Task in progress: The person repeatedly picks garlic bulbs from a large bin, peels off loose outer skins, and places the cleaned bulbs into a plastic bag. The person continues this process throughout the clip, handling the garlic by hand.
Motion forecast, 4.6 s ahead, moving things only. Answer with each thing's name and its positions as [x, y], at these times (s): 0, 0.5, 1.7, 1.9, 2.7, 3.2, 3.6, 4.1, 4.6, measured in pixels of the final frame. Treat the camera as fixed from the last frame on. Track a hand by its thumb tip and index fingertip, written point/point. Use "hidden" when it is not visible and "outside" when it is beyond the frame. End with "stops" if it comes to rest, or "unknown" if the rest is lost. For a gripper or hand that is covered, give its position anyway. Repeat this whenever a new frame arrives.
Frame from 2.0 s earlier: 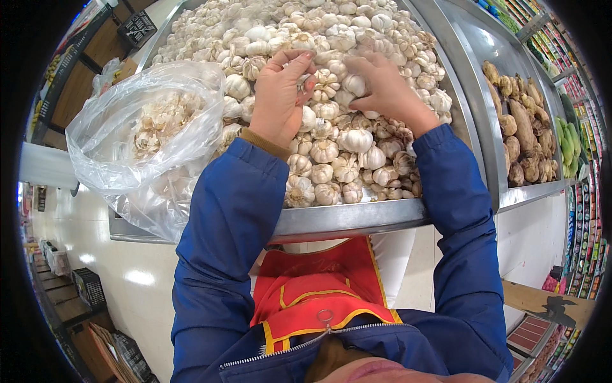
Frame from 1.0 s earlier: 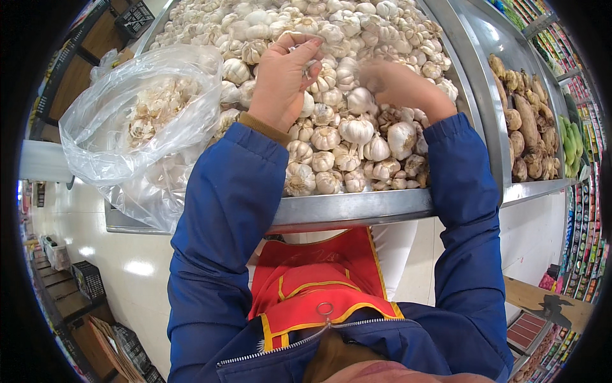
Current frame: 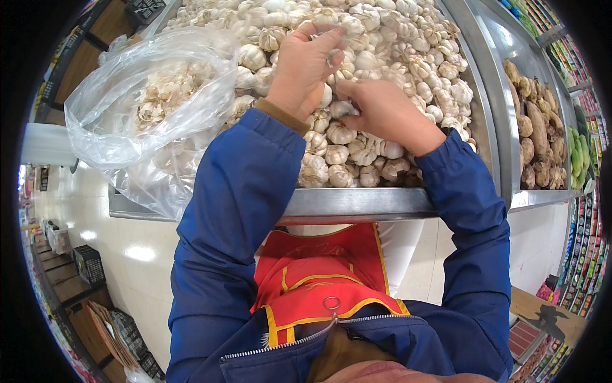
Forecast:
small garlic bulb: [342, 109] [377, 45] [364, 70] [372, 66] [405, 37] hidden hidden hidden hidden
handful of garlic skins: [331, 57] hidden hidden hidden [322, 42] [323, 61] [344, 76] [329, 70] [310, 48]
left hand: [339, 30]/[341, 29] [377, 50]/[373, 62] [364, 70]/[362, 70] [363, 68]/[364, 69] [328, 25]/[338, 23] [332, 36]/[340, 33] [362, 60]/[368, 60] [339, 45]/[345, 51] [306, 17]/[316, 31]
right hand: [347, 118]/[346, 97] [374, 61]/[384, 36] [365, 89]/[365, 60] [367, 83]/[363, 53] [412, 43]/[398, 24] [378, 62]/[378, 48] [372, 68]/[368, 56] [415, 41]/[409, 38] [432, 54]/[448, 50]

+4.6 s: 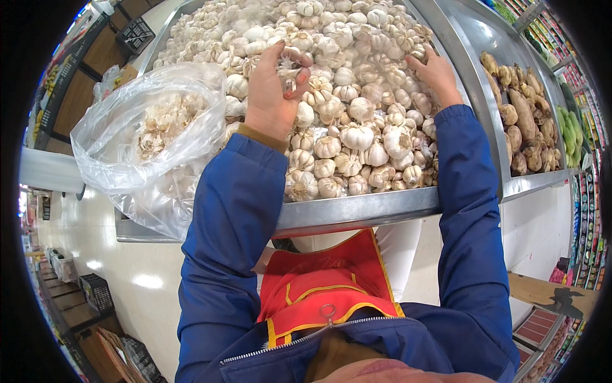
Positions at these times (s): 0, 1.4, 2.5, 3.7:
cream garlic bulb: [419, 56] [362, 75] [352, 82] [382, 58]
handful of garlic skins: [289, 73] [325, 72] [326, 90] [290, 53]
left hand: [282, 44]/[293, 56] [348, 71]/[345, 68] [337, 64]/[342, 70] [295, 61]/[301, 61]
right hand: [409, 60]/[424, 53] [357, 90]/[348, 54] [367, 93]/[340, 57] [394, 50]/[372, 44]

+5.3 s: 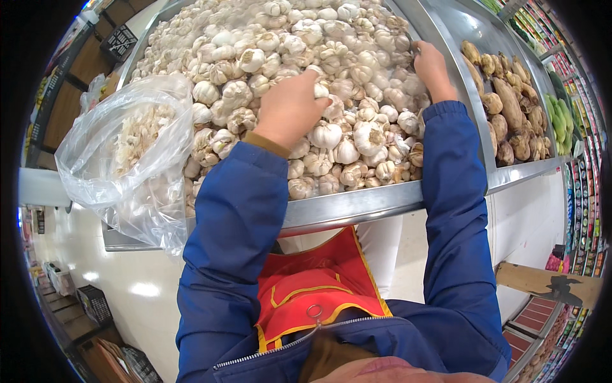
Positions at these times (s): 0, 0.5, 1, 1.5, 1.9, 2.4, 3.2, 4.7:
papery garlic bulb: hidden hidden [402, 57] [341, 52] [332, 56] [333, 49] [337, 56] hidden
left hand: [325, 101]/[314, 82] [331, 107]/[314, 94] [334, 108]/[315, 90] [333, 65]/[327, 53] [313, 59]/[315, 56] [323, 55]/[321, 47] [298, 47]/[300, 43] [288, 48]/[297, 41]
right hand: [415, 52]/[414, 45] [393, 62]/[403, 54] [390, 55]/[394, 51] [357, 38]/[335, 43] [349, 51]/[334, 41] [337, 65]/[331, 37] [337, 67]/[327, 50] [331, 106]/[313, 97]

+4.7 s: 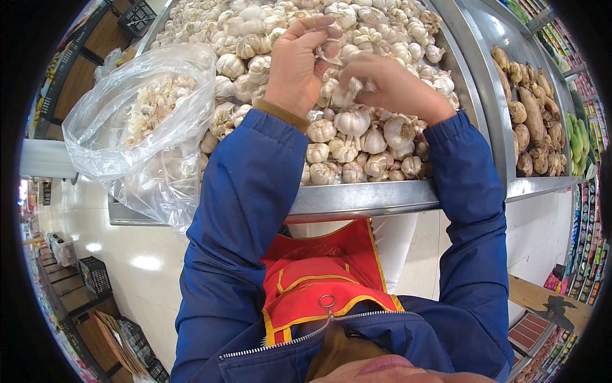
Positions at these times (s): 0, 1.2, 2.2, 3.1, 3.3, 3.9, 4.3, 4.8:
large white garlic bulb: hidden [427, 70] [379, 47] [391, 43] [387, 48] [383, 51] [394, 48] hidden
handful of white garlic skins: [323, 53] [337, 63] [348, 59] [346, 42] [351, 44] [352, 47] [344, 37] [329, 47]
left hand: [323, 27]/[332, 21] [343, 36]/[353, 36] [353, 33]/[358, 31] [371, 38]/[362, 35] [380, 51]/[368, 43] [367, 52]/[362, 47] [329, 25]/[333, 26] [309, 23]/[330, 30]
right hand: [361, 92]/[343, 81] [422, 59]/[423, 57] [392, 55]/[378, 27] [401, 44]/[384, 27] [393, 48]/[383, 32] [387, 60]/[374, 42] [406, 37]/[377, 25] [453, 91]/[453, 84]

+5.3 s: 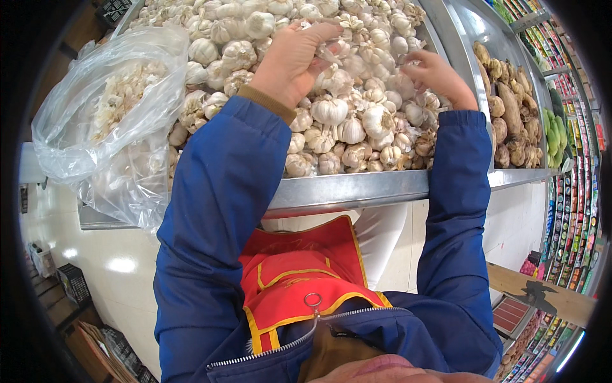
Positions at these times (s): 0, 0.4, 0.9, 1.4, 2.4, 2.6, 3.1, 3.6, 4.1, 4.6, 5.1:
garlic bulb with thin stem: hidden hidden hidden [390, 80] [394, 53] [386, 56] [381, 57] [379, 56] [375, 51] [380, 55] [377, 58]
handful of white garlic skins: [325, 48] [321, 51] [354, 58] [342, 47] [338, 39] [345, 46] [347, 45] [357, 48] [342, 39] [351, 44] [351, 46]
left hand: [334, 23]/[334, 25] [323, 19]/[329, 19] [375, 54]/[373, 56] [358, 44]/[359, 41] [362, 46]/[361, 42] [376, 52]/[377, 55] [380, 56]/[374, 57] [374, 65]/[368, 57] [372, 50]/[368, 49] [380, 55]/[374, 56] [372, 61]/[366, 60]
right hand: [405, 68]/[406, 62] [423, 88]/[421, 74] [403, 59]/[401, 57] [396, 85]/[385, 64] [385, 70]/[382, 37] [376, 72]/[372, 30] [373, 70]/[378, 6] [372, 74]/[361, 39] [374, 61]/[365, 32] [370, 68]/[366, 37] [365, 77]/[364, 42]

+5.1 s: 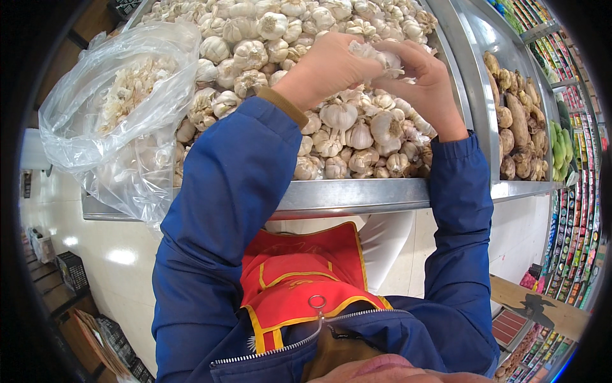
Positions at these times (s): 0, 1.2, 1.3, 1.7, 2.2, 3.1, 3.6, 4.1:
garlic bulb with thin stem: [388, 64] [389, 57] [398, 55] [393, 54] [395, 50] [396, 50] hidden hidden
left hand: [383, 67]/[377, 66] [376, 49]/[374, 47] [373, 52]/[374, 50] [375, 53]/[375, 54] [380, 48]/[387, 53] [137, 38]/[120, 46] [379, 54]/[383, 45] [382, 89]/[381, 85]
right hand: [375, 83]/[376, 48] [389, 68]/[379, 42] [395, 63]/[380, 39] [398, 56]/[383, 34] [403, 49]/[378, 34] [400, 44]/[383, 32] [436, 54]/[427, 51] [445, 108]/[440, 102]

